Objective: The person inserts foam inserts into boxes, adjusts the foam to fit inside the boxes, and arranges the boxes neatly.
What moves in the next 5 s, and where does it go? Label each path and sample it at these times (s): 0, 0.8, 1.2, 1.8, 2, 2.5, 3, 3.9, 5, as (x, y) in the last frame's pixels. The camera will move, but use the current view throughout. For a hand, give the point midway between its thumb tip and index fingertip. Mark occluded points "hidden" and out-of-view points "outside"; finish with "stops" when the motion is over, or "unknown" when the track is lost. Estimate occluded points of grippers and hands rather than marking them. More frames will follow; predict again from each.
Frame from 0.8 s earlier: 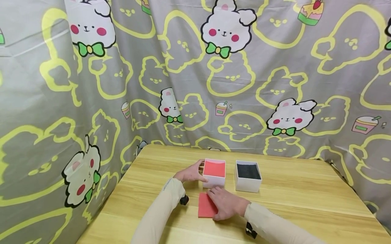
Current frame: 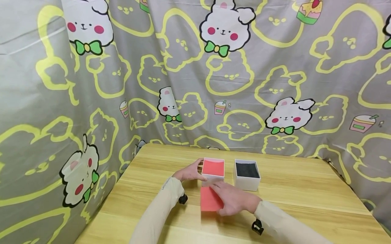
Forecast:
red square foam insert: (211, 199) (214, 185) (216, 176) (214, 169) (213, 168) (212, 167) stops
right hand: (211, 198) (217, 185) (218, 176) (217, 170) (217, 170) (216, 167) (215, 166) (213, 166) (210, 167)

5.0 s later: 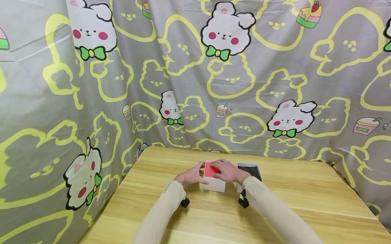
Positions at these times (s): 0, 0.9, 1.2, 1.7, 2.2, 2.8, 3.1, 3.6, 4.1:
right hand: (212, 171) (217, 171) (219, 172) (220, 172) (221, 174) (224, 175) (223, 176) (224, 176) (220, 175)

